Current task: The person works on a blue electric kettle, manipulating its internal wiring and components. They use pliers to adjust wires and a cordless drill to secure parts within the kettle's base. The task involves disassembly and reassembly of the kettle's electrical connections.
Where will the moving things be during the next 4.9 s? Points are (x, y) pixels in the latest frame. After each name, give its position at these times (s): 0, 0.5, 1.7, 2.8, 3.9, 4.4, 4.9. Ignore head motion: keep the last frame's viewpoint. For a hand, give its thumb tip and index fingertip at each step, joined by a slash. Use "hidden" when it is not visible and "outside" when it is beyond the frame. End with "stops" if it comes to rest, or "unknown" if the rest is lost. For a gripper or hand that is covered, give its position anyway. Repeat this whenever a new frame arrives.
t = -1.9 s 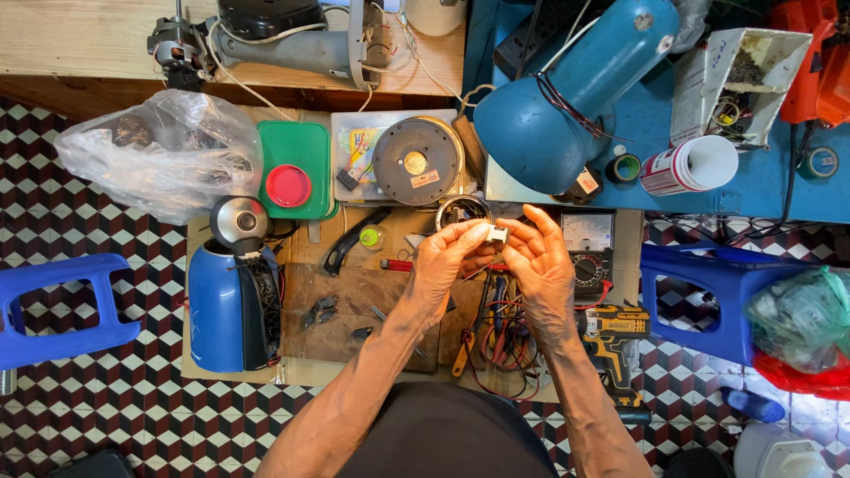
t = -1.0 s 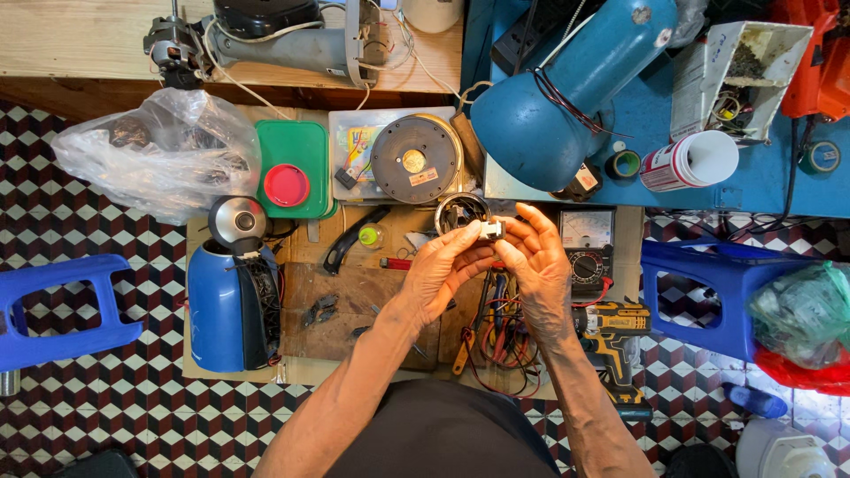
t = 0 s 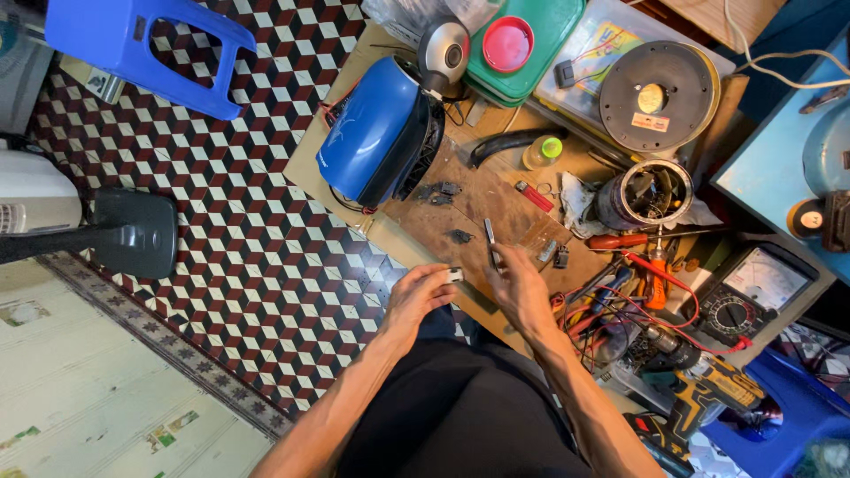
small white and black kettle switch: (454, 275) (415, 233) (485, 270) (460, 278) (583, 309) (605, 307) (562, 259)
small black plastic switch part: (460, 236) (467, 211) (517, 269) hidden hidden hidden hidden
left hand: (440, 273)/(448, 268) (416, 215)/(413, 224) (505, 289)/(502, 270) (485, 264)/(487, 259) (613, 294)/(609, 299) (605, 296)/(611, 295) (563, 268)/(588, 237)
right hand: (490, 273)/(495, 249) (459, 213)/(463, 187) (546, 262)/(520, 255) (574, 272)/(593, 273) outside outside (585, 262)/(574, 247)

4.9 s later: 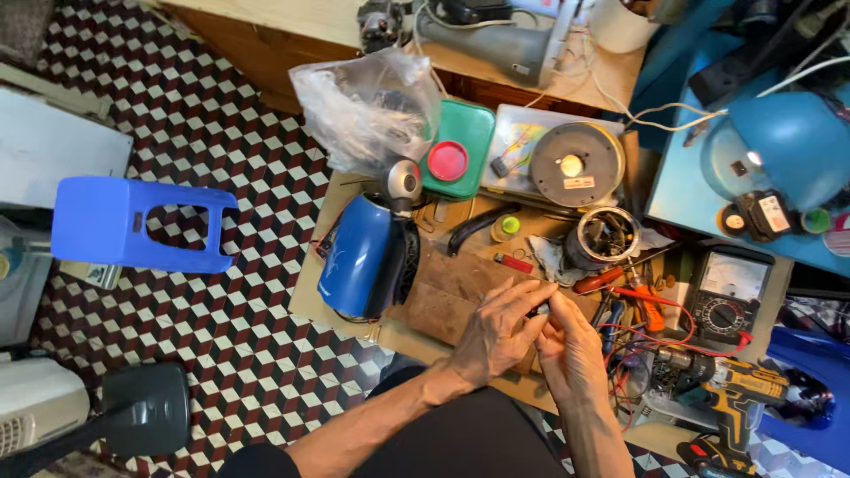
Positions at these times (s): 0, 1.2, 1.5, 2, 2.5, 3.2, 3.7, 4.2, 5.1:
blue electric kettle: (368, 252) (355, 270) (352, 275) (348, 291) (455, 310) (468, 312) (466, 313) stops
small white and black kettle switch: (542, 308) (440, 330) (481, 357) (527, 346) (568, 335) (558, 345) (549, 360) (540, 377) (495, 421)
left hand: (543, 316)/(552, 285) (373, 248)/(365, 208) (372, 254)/(367, 228) (347, 332)/(349, 306) (469, 352)/(459, 327) (509, 373)/(446, 337) (501, 374)/(431, 352) (519, 381)/(534, 378) (522, 409)/(514, 390)
right hand: (563, 304)/(550, 294) (440, 340)/(452, 321) (489, 362)/(488, 347) (476, 329)/(482, 311) (565, 336)/(572, 315) (564, 359)/(560, 339) (555, 377)/(553, 355) (541, 398)/(549, 357) (551, 369)/(552, 359)

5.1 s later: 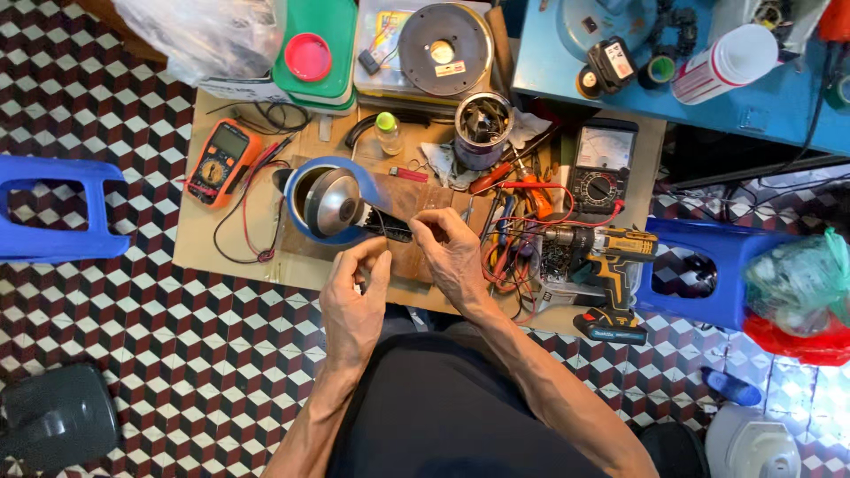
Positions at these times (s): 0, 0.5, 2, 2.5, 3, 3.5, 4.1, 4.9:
small white and black kettle switch: (360, 280) hidden (384, 237) (383, 231) (383, 220) hidden hidden hidden
orange-handled needle-nose pliers: hidden hidden hidden hidden (519, 185) (667, 163) (444, 246) (450, 243)
left hand: (383, 263)/(378, 249) (416, 227)/(416, 215) (412, 226)/(417, 218) (411, 216)/(410, 202) (412, 202)/(409, 194) (407, 197)/(404, 193) (409, 199)/(404, 195) (414, 205)/(407, 198)
right hand: (415, 227)/(418, 220) (435, 254)/(429, 247) (529, 198)/(539, 169) (528, 153)/(532, 153) (528, 154)/(548, 152) (672, 145)/(663, 139) (438, 257)/(429, 274) (444, 254)/(445, 277)

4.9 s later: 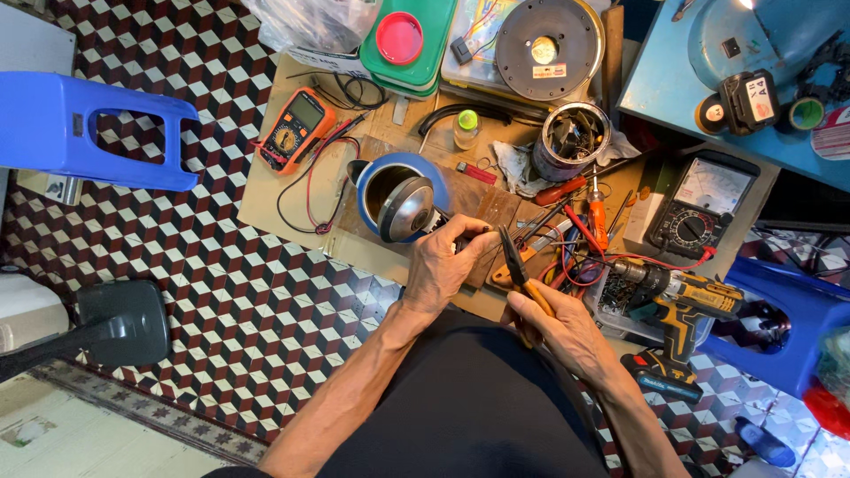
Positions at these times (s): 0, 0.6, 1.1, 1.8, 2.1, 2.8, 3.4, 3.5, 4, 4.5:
orange-handled needle-nose pliers: (521, 283) (507, 290) (508, 290) (503, 287) stops
left hand: (492, 238)/(485, 228) (481, 243)/(486, 227) stops
right hand: (514, 296)/(507, 316) (508, 305)/(488, 311) (509, 300)/(488, 311) (504, 297)/(487, 311) (505, 295)/(491, 316) (505, 292)/(496, 319) stops

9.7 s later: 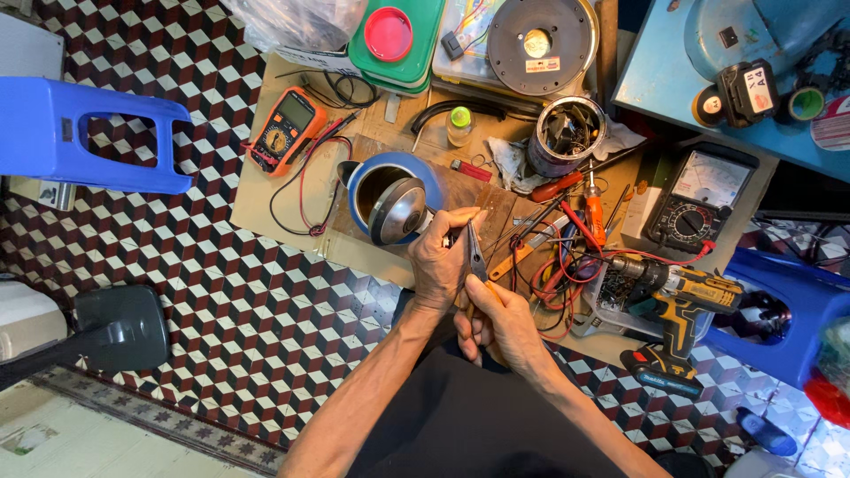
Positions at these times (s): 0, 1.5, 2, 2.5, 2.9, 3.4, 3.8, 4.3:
small white and black kettle switch: hidden (420, 250) (435, 270) (434, 254) (429, 239) (436, 247) (416, 249) (406, 264)
orange-handled needle-nose pliers: (478, 272) (466, 234) (466, 227) (459, 237) (479, 214) (480, 212) (486, 195) (494, 219)
left hand: (481, 219)/(471, 218) (405, 253)/(406, 231) (432, 253)/(440, 240) (428, 233)/(435, 231) (412, 233)/(422, 226) (425, 244)/(418, 232) (415, 255)/(407, 232) (395, 269)/(393, 252)
right hand: (477, 278)/(467, 306) (443, 251)/(443, 247) (452, 248)/(446, 233) (448, 247)/(453, 232) (461, 230)/(464, 230) (467, 232)/(465, 232) (468, 215)/(464, 215) (470, 237)/(468, 236)

